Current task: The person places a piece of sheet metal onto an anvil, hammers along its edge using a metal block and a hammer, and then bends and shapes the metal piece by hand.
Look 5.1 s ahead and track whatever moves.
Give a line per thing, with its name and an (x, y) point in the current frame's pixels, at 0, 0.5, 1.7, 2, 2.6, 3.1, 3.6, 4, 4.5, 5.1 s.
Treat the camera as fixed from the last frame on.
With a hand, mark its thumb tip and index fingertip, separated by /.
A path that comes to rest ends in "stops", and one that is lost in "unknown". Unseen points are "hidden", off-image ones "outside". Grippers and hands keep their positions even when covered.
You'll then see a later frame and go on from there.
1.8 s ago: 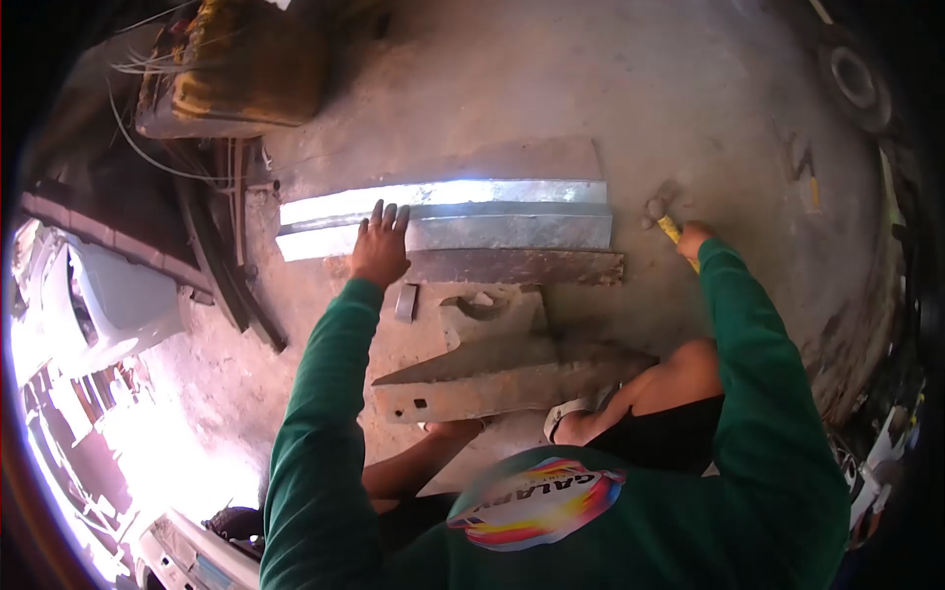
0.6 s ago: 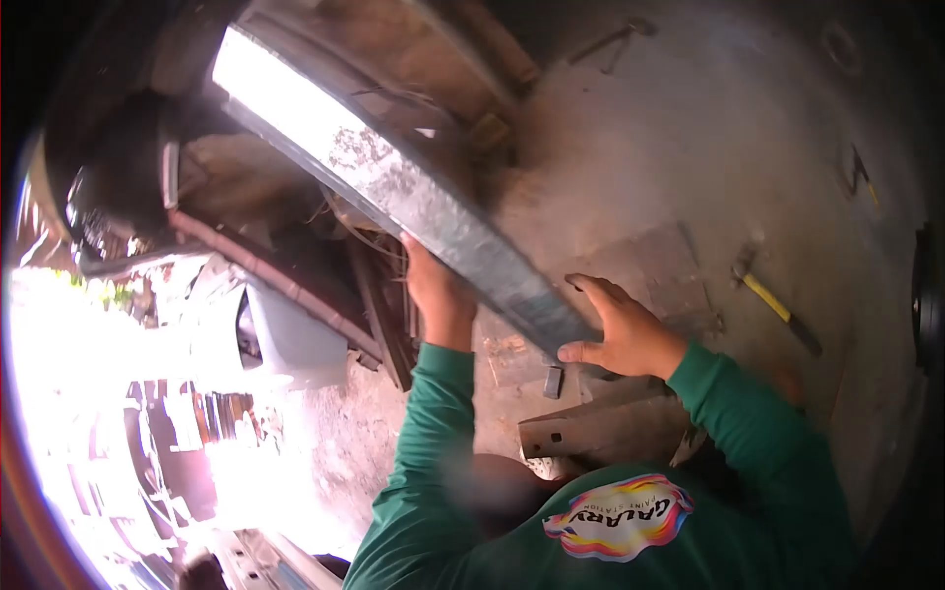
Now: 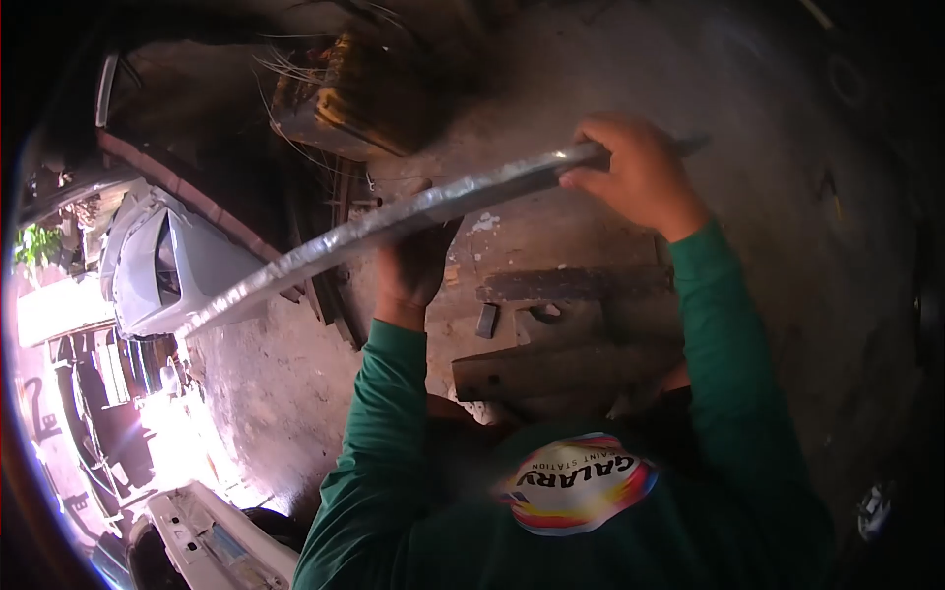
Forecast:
long folded galvanized sheet metal piece: (436, 206) (493, 193) (437, 189) (416, 198) (385, 184) (373, 185) (389, 212) (375, 209) (341, 218) (320, 221)
left hand: (391, 207)/(420, 186) (451, 223)/(468, 213) (390, 205)/(426, 177) (344, 207)/(398, 169) (325, 210)/(387, 163) (310, 216)/(376, 162) (256, 247)/(308, 179) (237, 277)/(266, 204) (242, 271)/(273, 202) (248, 272)/(282, 204)
right hand: (566, 176)/(583, 145) (580, 186)/(621, 169) (567, 188)/(592, 211) (541, 215)/(562, 234) (512, 249)/(525, 220) (509, 269)/(508, 260) (558, 211)/(577, 187) (566, 169)/(555, 176) (587, 156)/(568, 173) (588, 156)/(567, 175)

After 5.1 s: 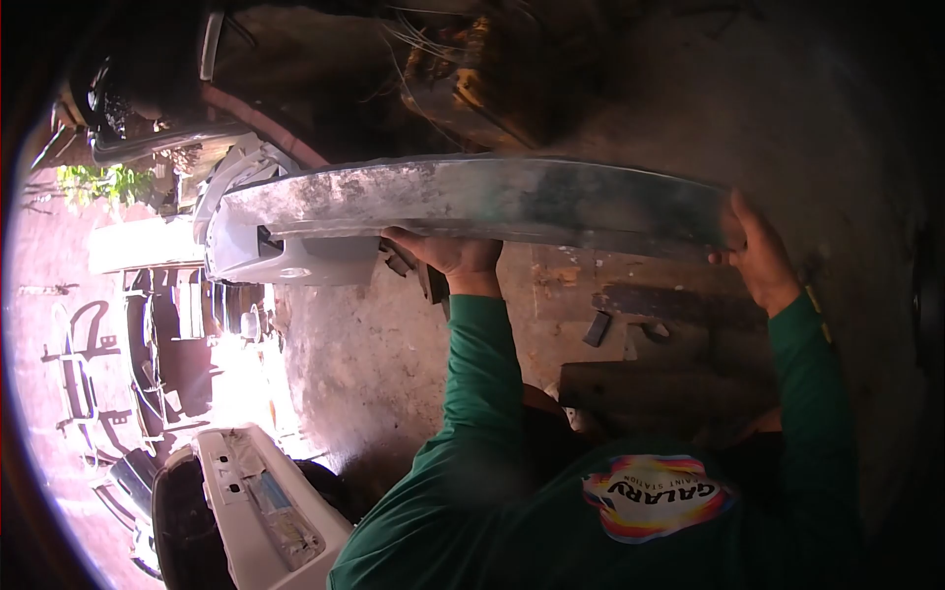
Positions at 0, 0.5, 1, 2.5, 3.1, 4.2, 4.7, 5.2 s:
long folded galvanized sheet metal piece: (472, 199) (472, 202) (476, 249) (524, 231) (511, 227) (506, 223) (506, 218) (493, 227)
left hand: (378, 237)/(423, 175) (377, 239)/(418, 175) (409, 216)/(411, 205) (408, 211)/(442, 183) (408, 201)/(440, 175) (412, 202)/(445, 183) (404, 206)/(432, 178) (380, 232)/(407, 189)
right hand: (742, 185)/(714, 198) (743, 187)/(717, 193) (715, 282)/(700, 263) (662, 296)/(673, 290) (665, 305)/(671, 294) (666, 311)/(677, 293) (672, 301)/(683, 276) (678, 321)/(675, 289)

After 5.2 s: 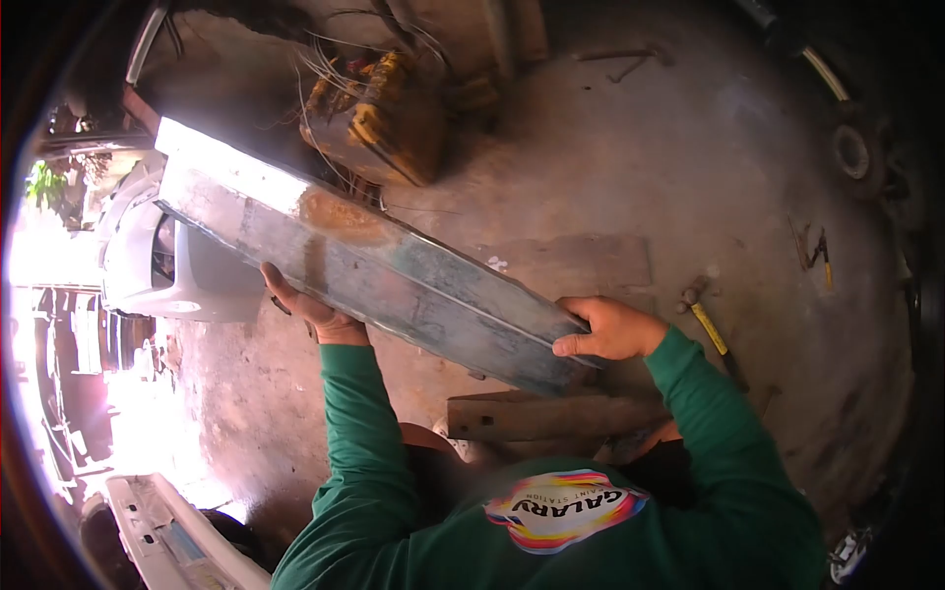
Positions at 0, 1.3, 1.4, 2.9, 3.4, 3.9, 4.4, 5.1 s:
long folded galvanized sheet metal piece: (369, 265) (427, 223) (428, 221) (537, 353) (619, 448) (582, 524) (564, 509) (511, 457)
left hand: (262, 269)/(291, 225) (362, 241)/(416, 209) (366, 241)/(423, 212) (404, 310)/(496, 272) (346, 518)/(605, 385) outside outside outside
right hand: (555, 350)/(552, 320) (527, 359)/(514, 321) (523, 355)/(510, 317) (577, 361)/(549, 299) (665, 471)/(589, 309) outside outside outside

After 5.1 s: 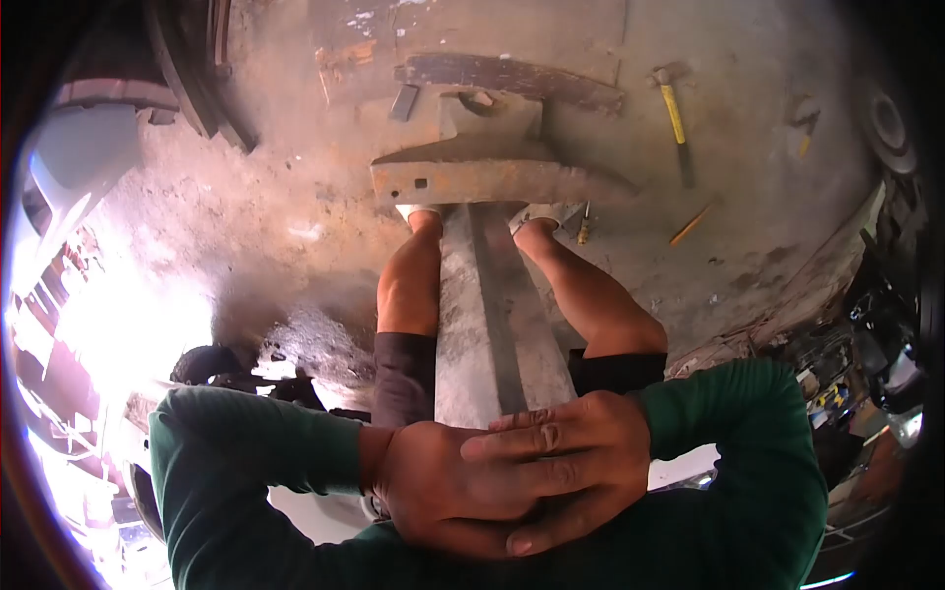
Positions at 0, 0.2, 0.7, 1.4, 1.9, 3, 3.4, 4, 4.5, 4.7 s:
long folded galvanized sheet metal piece: (492, 327) (481, 312) (494, 297) (522, 310) (562, 456) hidden hidden outside outside outside
left hand: (496, 537)/(527, 535) (491, 542)/(531, 525) (519, 520)/(559, 516) (532, 525)/(571, 514) (548, 457)/(577, 388) unknown
right hand: (532, 515)/(508, 541) (528, 518)/(503, 540) (547, 501)/(522, 520) (571, 502)/(535, 517) (575, 459)/(578, 349) unknown

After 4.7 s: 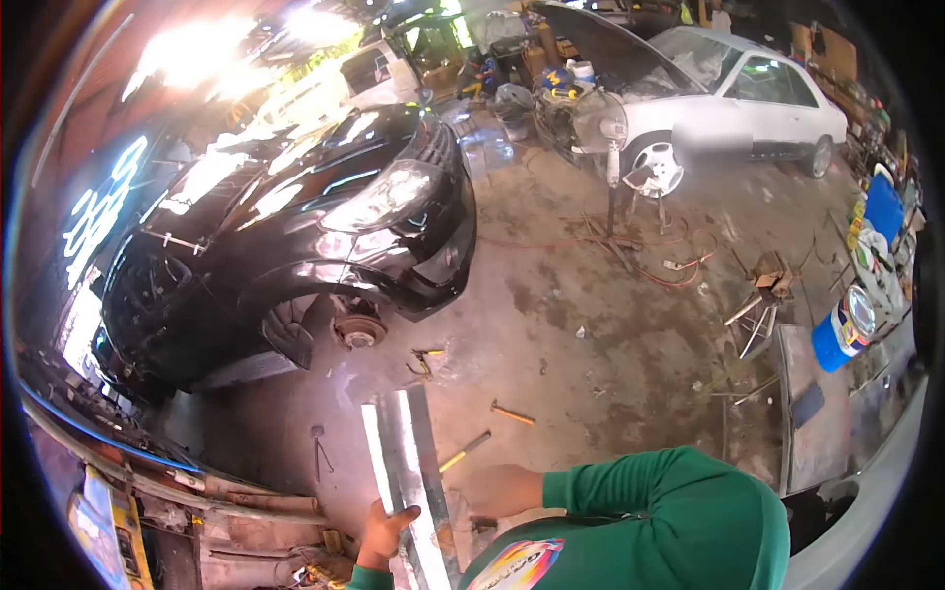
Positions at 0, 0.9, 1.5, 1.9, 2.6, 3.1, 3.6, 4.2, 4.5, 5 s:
long folded galvanized sheet metal piece: (411, 494) (499, 547) (509, 547) (512, 552) (516, 544) (517, 545) (516, 546) stops
left hand: (419, 510)/(417, 499) (507, 557)/(500, 552) (512, 552)/(505, 551) (517, 560)/(507, 562) (520, 548)/(511, 551) stops
right hand: (469, 512)/(467, 487) (515, 509)/(510, 506) (514, 536)/(504, 533) (515, 545)/(508, 545) (521, 533)/(511, 530) (520, 534)/(511, 531) (516, 532)/(511, 531) (518, 534)/(509, 533) (521, 548)/(512, 547) (520, 547)/(514, 546)

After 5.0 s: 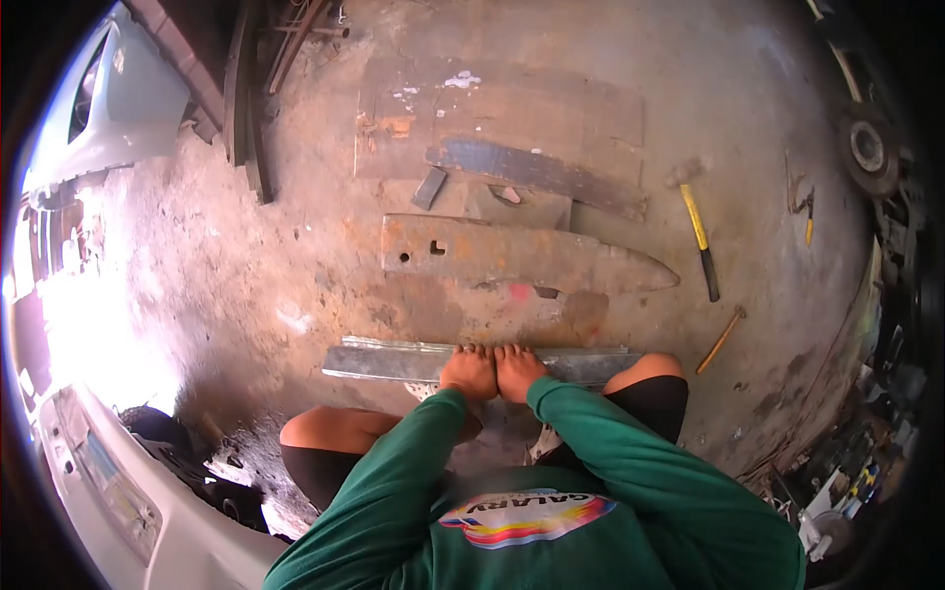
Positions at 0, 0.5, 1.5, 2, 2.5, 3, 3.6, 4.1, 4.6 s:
long folded galvanized sheet metal piece: (484, 366) (477, 362) (590, 360) (645, 350) (637, 348) (619, 349) (606, 350) (607, 355) (565, 364)
left hand: (492, 375)/(486, 356) (492, 366)/(488, 346) (497, 388)/(483, 363) (513, 389)/(504, 363) (517, 383)/(505, 359) (512, 379)/(501, 353) (511, 373)/(499, 348) (503, 380)/(494, 355) (544, 385)/(534, 348)
right hand: (501, 374)/(502, 355) (500, 367)/(498, 350) (568, 387)/(565, 348) (543, 383)/(540, 355) (531, 378)/(529, 353) (528, 372)/(529, 351) (529, 365)/(528, 349) (544, 385)/(548, 344) (554, 381)/(568, 345)

